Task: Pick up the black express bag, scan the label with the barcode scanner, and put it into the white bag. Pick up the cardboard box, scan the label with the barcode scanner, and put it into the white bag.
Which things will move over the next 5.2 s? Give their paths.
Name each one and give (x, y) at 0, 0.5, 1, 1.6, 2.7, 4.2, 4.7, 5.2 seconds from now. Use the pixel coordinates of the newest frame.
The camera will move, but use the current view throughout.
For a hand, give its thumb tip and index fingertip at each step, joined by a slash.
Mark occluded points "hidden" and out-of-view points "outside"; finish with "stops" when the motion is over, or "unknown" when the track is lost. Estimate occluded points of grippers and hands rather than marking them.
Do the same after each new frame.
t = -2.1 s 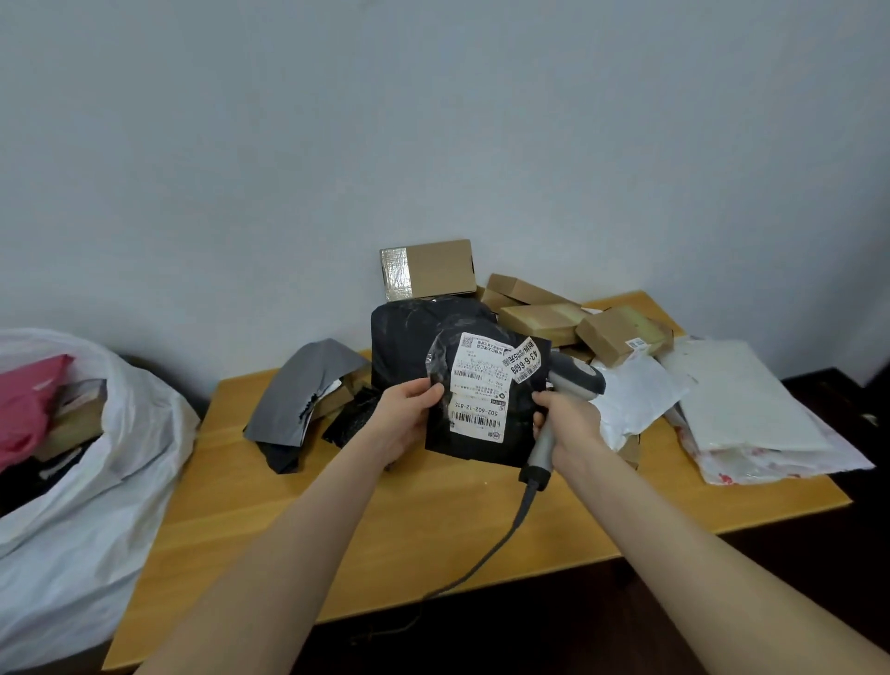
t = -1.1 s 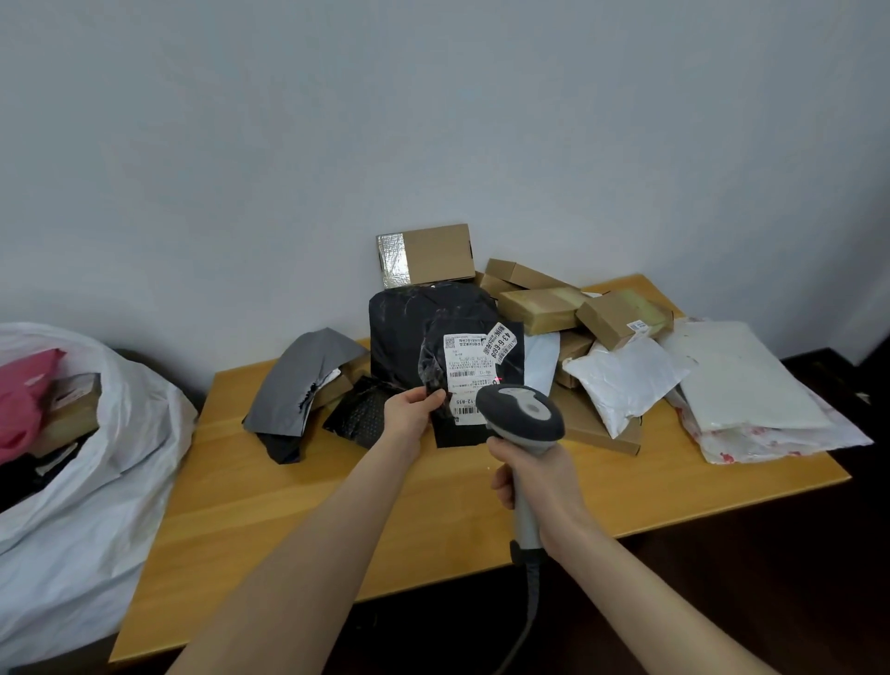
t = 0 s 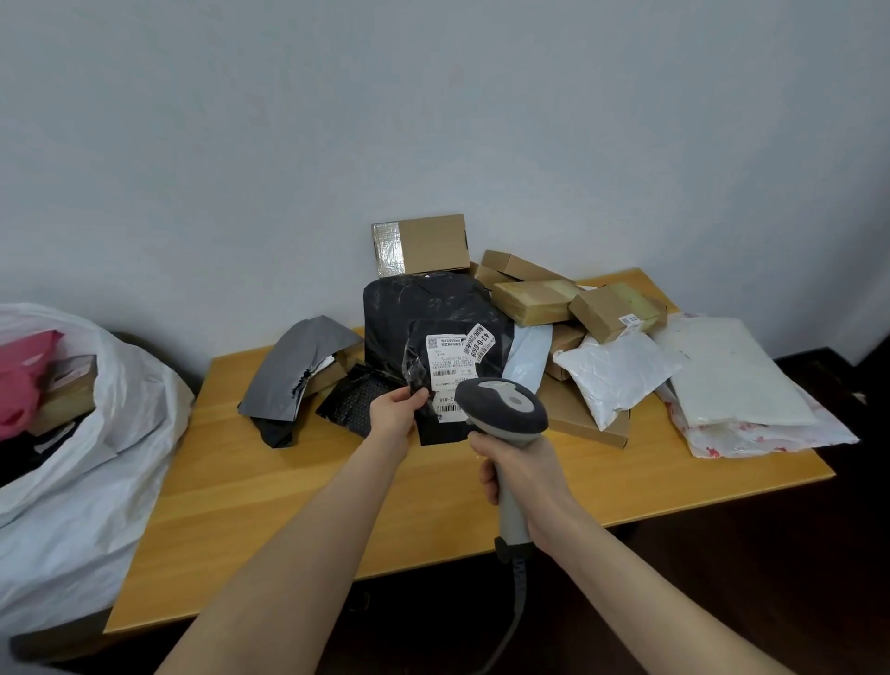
small black express bag with white label: (453, 379) (291, 391) outside (32, 451) hidden (21, 433) stops
gray corded barcode scanner: (505, 431) (312, 396) outside (105, 389) outside (6, 345) (187, 364) (412, 364)
large white woven sack: (81, 459) (81, 459) (81, 459) (81, 459) outside (137, 429) stops
left hand: (427, 395)/(425, 390) (259, 415)/(263, 411) outside outside outside (2, 362)/(1, 341) (153, 346)/(152, 317) (351, 357)/(352, 322)
right hand: (467, 441)/(474, 455) (276, 411)/(280, 416) outside (64, 396)/(99, 394) outside outside (158, 361)/(171, 369) (385, 359)/(391, 368)

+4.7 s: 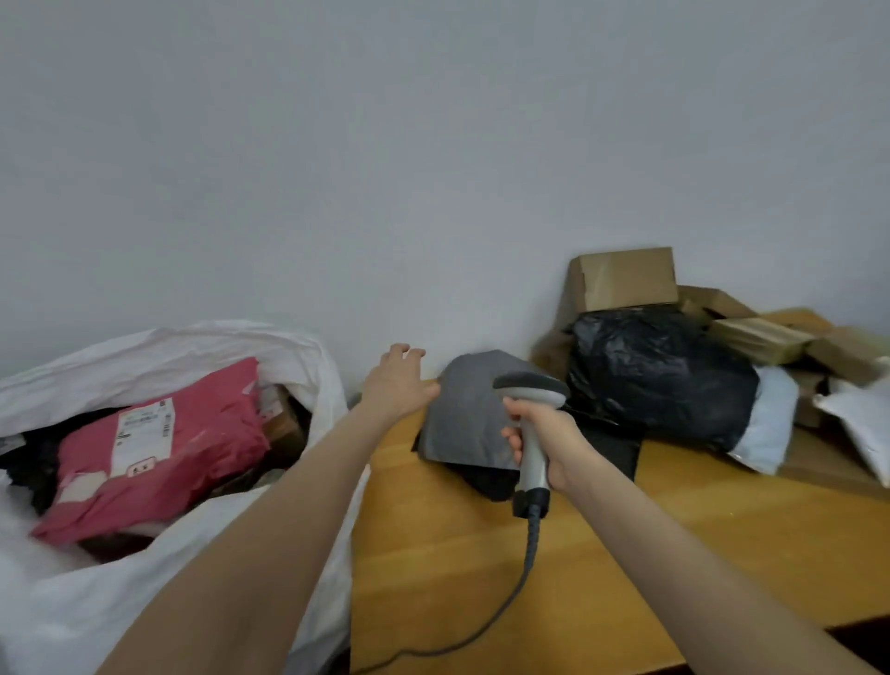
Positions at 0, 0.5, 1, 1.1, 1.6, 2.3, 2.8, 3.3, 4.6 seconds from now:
gray corded barcode scanner: (531, 406) (809, 416) (871, 356) outside outside outside outside (826, 366) (845, 437)
small cardboard box with barcode label: (848, 353) (848, 353) (848, 353) (848, 353) (848, 353) (841, 337) (768, 341) (708, 381) (662, 385)
left hand: (439, 381)/(419, 347) (670, 402)/(651, 361) (744, 366)/(719, 324) (773, 362)/(746, 320) outside/(866, 314) outside/(887, 327) (797, 354)/(780, 340) (692, 351)/(671, 359) (648, 423)/(617, 420)
right hand: (499, 402)/(499, 411) (771, 409)/(768, 419) (836, 350)/(836, 359) (856, 344)/(860, 352) outside outside (852, 353)/(861, 352) (797, 382)/(790, 366) (807, 456)/(846, 480)

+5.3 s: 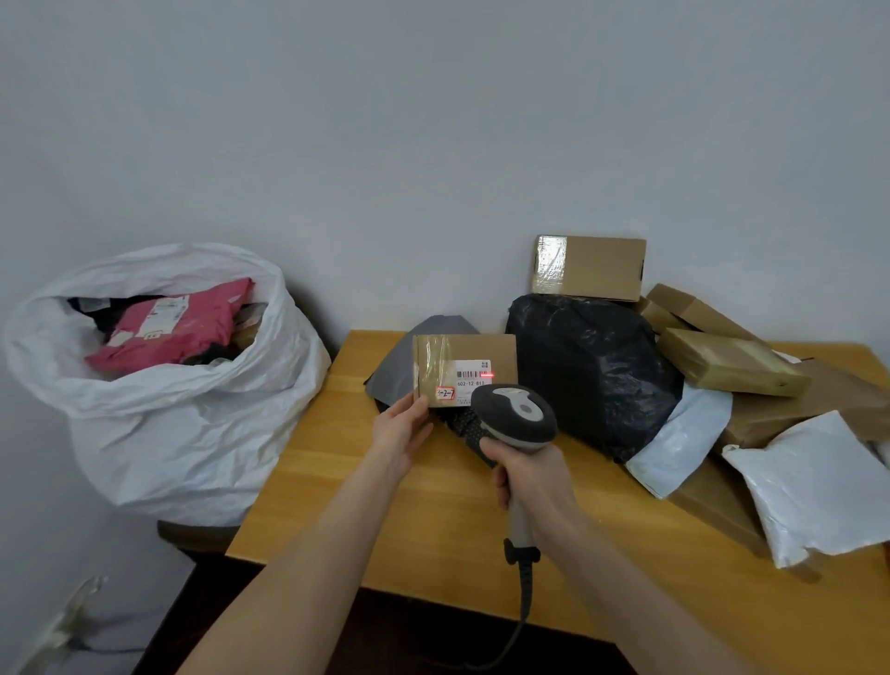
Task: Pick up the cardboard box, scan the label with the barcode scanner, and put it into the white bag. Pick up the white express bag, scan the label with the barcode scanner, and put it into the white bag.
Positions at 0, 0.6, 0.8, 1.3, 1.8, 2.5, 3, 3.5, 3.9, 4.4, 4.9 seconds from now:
gray corded barcode scanner: (516, 434) (284, 314) (219, 290) (240, 289) (399, 374) (874, 541) outside outside outside (812, 450) (714, 511)
small cardboard box with barcode label: (464, 370) (271, 315) (204, 302) stops
small white express bag: (814, 486) (814, 486) (814, 486) (814, 486) (814, 486) (814, 486) (836, 482) (819, 384) (779, 396) (655, 391) (590, 379)
left hand: (428, 403)/(419, 397) (220, 333)/(225, 335) (148, 312)/(148, 319) (165, 284)/(155, 273) (364, 337)/(369, 311) (719, 498)/(761, 449) (777, 495)/(822, 496) (770, 386)/(774, 395) (754, 457)/(739, 435) (618, 410)/(615, 413) (573, 409)/(568, 413)
right hand: (479, 448)/(486, 464) (255, 322)/(259, 328) (194, 298)/(197, 305) (219, 293)/(224, 299) (374, 368)/(374, 377) (820, 511)/(817, 523) outside outside (852, 431)/(851, 445) (754, 443)/(760, 449) (663, 520)/(668, 536)

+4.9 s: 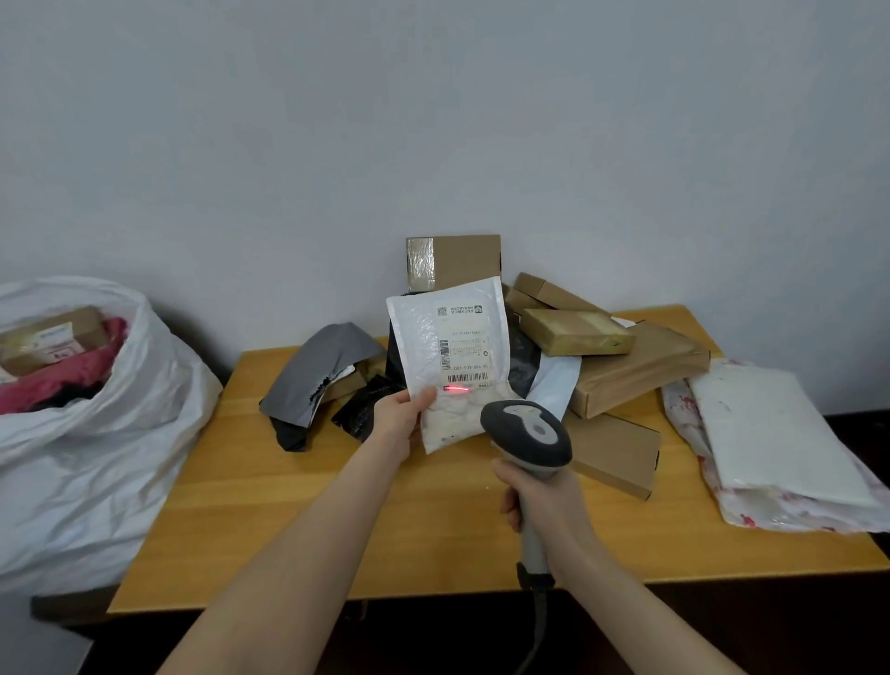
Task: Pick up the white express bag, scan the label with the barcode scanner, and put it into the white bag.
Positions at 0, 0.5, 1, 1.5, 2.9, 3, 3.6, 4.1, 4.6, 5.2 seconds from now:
gray corded barcode scanner: (528, 452) (520, 457) (442, 453) (362, 411) outside outside outside outside (114, 355) (435, 433)
small white express bag: (452, 362) (441, 372) (393, 375) (329, 375) outside outside outside outside outside hidden
large white woven sack: (95, 438) (95, 438) (95, 438) (95, 438) outside outside outside outside stops
left hand: (436, 391)/(434, 395) (425, 402)/(422, 406) (372, 403)/(370, 407) (308, 402)/(310, 408) outside outside outside outside (94, 358)/(100, 336) (361, 394)/(367, 365)
right hand: (491, 467)/(497, 480) (484, 478)/(492, 499) (406, 469)/(412, 491) (327, 422)/(333, 427) outside outside outside outside (98, 359)/(92, 365) (409, 426)/(410, 435)

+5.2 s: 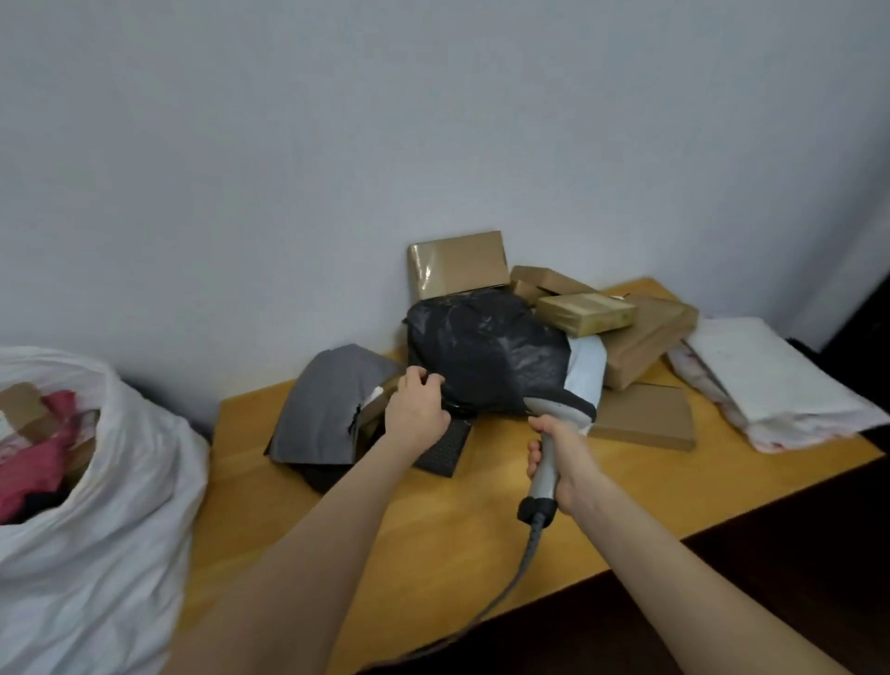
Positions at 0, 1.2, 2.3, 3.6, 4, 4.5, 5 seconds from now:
gray corded barcode scanner: (556, 425) (882, 387) (809, 403) (463, 356) (495, 345) (498, 335) (502, 334)
off-white padded mailer: (765, 369) (847, 324) (837, 361) (395, 365) (393, 300) (446, 309) (418, 311)
white express bag with red print: (793, 431) (793, 431) (680, 444) (356, 363) (418, 470) stops
left hand: (444, 405)/(438, 374) (775, 389)/(738, 389) (676, 369)/(672, 368) (394, 396)/(355, 378) (364, 348)/(363, 348) (348, 349)/(356, 328) (344, 361)/(342, 352)
right hand: (524, 424)/(529, 433) (849, 381)/(859, 388) (771, 399)/(776, 408) (441, 358)/(445, 366) (473, 339)/(473, 352) (468, 360)/(471, 351) (475, 355)/(478, 347)

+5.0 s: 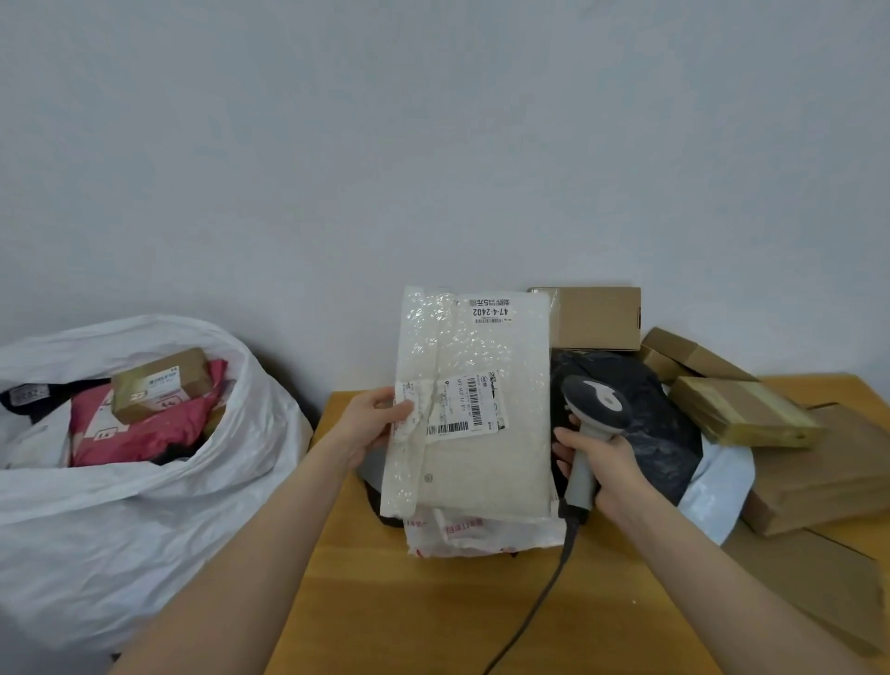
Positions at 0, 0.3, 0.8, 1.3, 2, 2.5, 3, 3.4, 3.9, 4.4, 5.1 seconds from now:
gray corded barcode scanner: (592, 422) (595, 409) (548, 427) (539, 438) (544, 441) (541, 447) (542, 446) (465, 404) (240, 360) (212, 356) (429, 402)
off-white padded mailer: (470, 404) (485, 410) (471, 437) (466, 446) (465, 448) (465, 450) (466, 450) (380, 435) (75, 402) (96, 371) (99, 373)
left hand: (413, 405)/(416, 394) (434, 417)/(436, 404) (425, 426)/(427, 424) (421, 432)/(420, 428) (420, 436)/(418, 430) (419, 435)/(416, 431) (419, 437)/(418, 432) (334, 431)/(333, 434) (36, 420)/(30, 428) (102, 402)/(26, 393) (384, 398)/(363, 381)
right hand: (553, 437)/(560, 427) (556, 422)/(568, 415) (515, 440)/(520, 450) (509, 460)/(515, 473) (508, 455)/(513, 468) (506, 466)/(513, 481) (508, 465)/(514, 481) (433, 423)/(436, 424) (213, 377)/(219, 381) (193, 370)/(193, 373) (404, 410)/(407, 416)

